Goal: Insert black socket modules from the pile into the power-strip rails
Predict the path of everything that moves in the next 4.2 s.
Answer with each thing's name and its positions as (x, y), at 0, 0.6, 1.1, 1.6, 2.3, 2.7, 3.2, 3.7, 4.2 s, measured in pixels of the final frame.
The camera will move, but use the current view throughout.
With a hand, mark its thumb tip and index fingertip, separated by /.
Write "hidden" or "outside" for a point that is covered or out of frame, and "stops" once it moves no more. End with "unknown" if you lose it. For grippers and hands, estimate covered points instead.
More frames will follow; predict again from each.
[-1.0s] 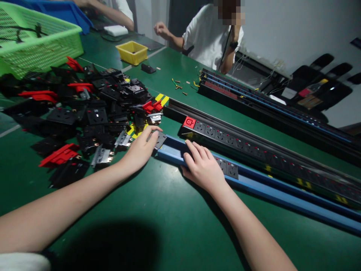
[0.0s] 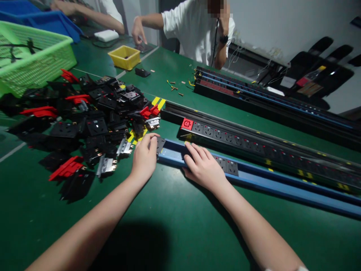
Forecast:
black socket module: (160, 145) (168, 148) (168, 147) (183, 154) (182, 155) (183, 156) (183, 156) hidden hidden
row of black socket modules: (227, 166) (227, 166) (227, 166) (227, 166) (227, 166) (227, 166) (229, 168) (235, 171) (238, 171)
left hand: (155, 138)/(160, 136) (170, 147)/(168, 136) (170, 148)/(162, 151) (171, 148)/(171, 148) (164, 143)/(164, 145) (162, 142)/(163, 144) (159, 142)/(159, 142) (159, 142)/(159, 142) (152, 139)/(146, 137)
right hand: (185, 167)/(186, 159) (184, 166)/(185, 144) (182, 166)/(185, 145) (182, 167)/(180, 143) (183, 168)/(175, 149) (183, 167)/(176, 150) (183, 166)/(177, 155) (182, 166)/(188, 162) (182, 166)/(190, 164)

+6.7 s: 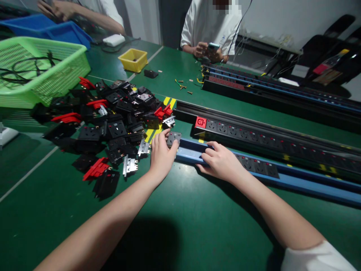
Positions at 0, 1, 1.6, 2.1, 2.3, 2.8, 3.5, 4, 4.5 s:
black socket module: (173, 139) (174, 143) (175, 147) (175, 145) (176, 145) (176, 145) (177, 145) (177, 145) (184, 147)
left hand: (175, 141)/(172, 131) (175, 134)/(173, 132) (170, 134)/(176, 135) (169, 133)/(175, 135) (169, 134)/(174, 136) (172, 136)/(175, 135) (173, 138)/(177, 136) (182, 143)/(178, 132) (189, 147)/(183, 134)
right hand: (199, 164)/(205, 161) (199, 164)/(205, 160) (199, 164)/(205, 161) (199, 164)/(205, 161) (199, 164)/(204, 160) (200, 164)/(204, 160) (200, 164)/(205, 160) (201, 165)/(206, 162) (201, 165)/(203, 138)

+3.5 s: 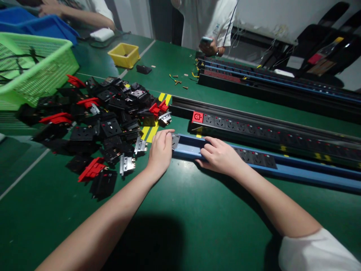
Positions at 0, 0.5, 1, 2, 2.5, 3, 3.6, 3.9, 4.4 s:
black socket module: (174, 142) (175, 141) (181, 142) (206, 147) (205, 149) (206, 149) (208, 151) hidden hidden
left hand: (169, 134)/(174, 132) (179, 138)/(175, 128) (187, 143)/(179, 129) (194, 152)/(200, 149) (191, 146)/(193, 151) (190, 145)/(191, 150) (190, 145)/(191, 150) (190, 144)/(191, 150) (188, 146)/(186, 147)
right hand: (198, 159)/(203, 155) (199, 159)/(204, 156) (199, 160)/(201, 132) (199, 159)/(201, 132) (200, 159)/(198, 140) (198, 160)/(199, 145) (198, 159)/(199, 149) (198, 159)/(202, 148) (197, 159)/(203, 153)

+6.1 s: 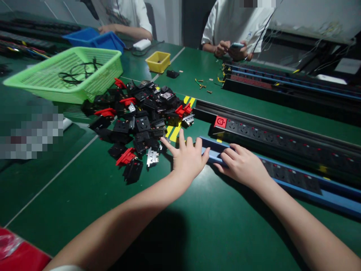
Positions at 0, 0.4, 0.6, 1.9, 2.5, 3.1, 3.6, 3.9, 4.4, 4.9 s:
black socket module: (162, 145) (162, 145) (162, 145) (184, 135) (180, 134) (189, 135) (188, 133) (188, 135) (190, 140) (193, 142)
left hand: (207, 149)/(199, 142) (207, 149)/(199, 141) (208, 150)/(198, 142) (188, 137)/(189, 130) (186, 136)/(183, 128) (194, 139)/(188, 130) (191, 131)/(186, 128) (187, 129)/(187, 124) (187, 130)/(192, 132) (190, 131)/(194, 134)

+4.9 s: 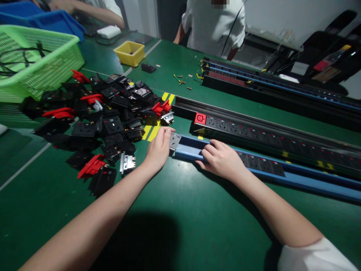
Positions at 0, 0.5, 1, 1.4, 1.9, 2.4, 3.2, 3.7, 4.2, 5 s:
black socket module: (174, 141) (177, 143) (177, 142) (183, 144) (183, 144) (202, 148) (201, 151) (198, 150) hidden hidden
left hand: (169, 129)/(174, 133) (174, 133)/(178, 130) (184, 141)/(176, 127) (186, 144)/(183, 129) (188, 145)/(178, 140) (190, 147)/(195, 149) (189, 145)/(189, 143) (188, 144)/(188, 143) (188, 145)/(188, 143) (161, 161)/(161, 147)
right hand: (198, 161)/(205, 156) (198, 161)/(205, 156) (198, 161)/(205, 156) (198, 160)/(201, 141) (198, 161)/(203, 140) (198, 161)/(201, 140) (199, 161)/(195, 145) (200, 162)/(192, 148) (199, 161)/(202, 155) (198, 162)/(205, 157)

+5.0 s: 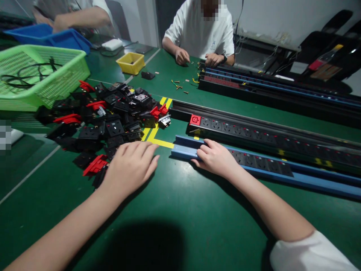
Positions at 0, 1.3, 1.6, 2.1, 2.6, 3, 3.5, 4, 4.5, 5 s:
black socket module: hidden hidden hidden (158, 135) (157, 134) (161, 138) (167, 142) (167, 143) (168, 142) (172, 143)
left hand: (157, 160)/(157, 147) (161, 144)/(145, 121) (172, 141)/(166, 121) (161, 139)/(160, 126) (161, 135)/(156, 125) (168, 138)/(164, 132) (169, 138)/(173, 136) (169, 136)/(170, 136) (169, 134)/(170, 133) (173, 134)/(174, 133)

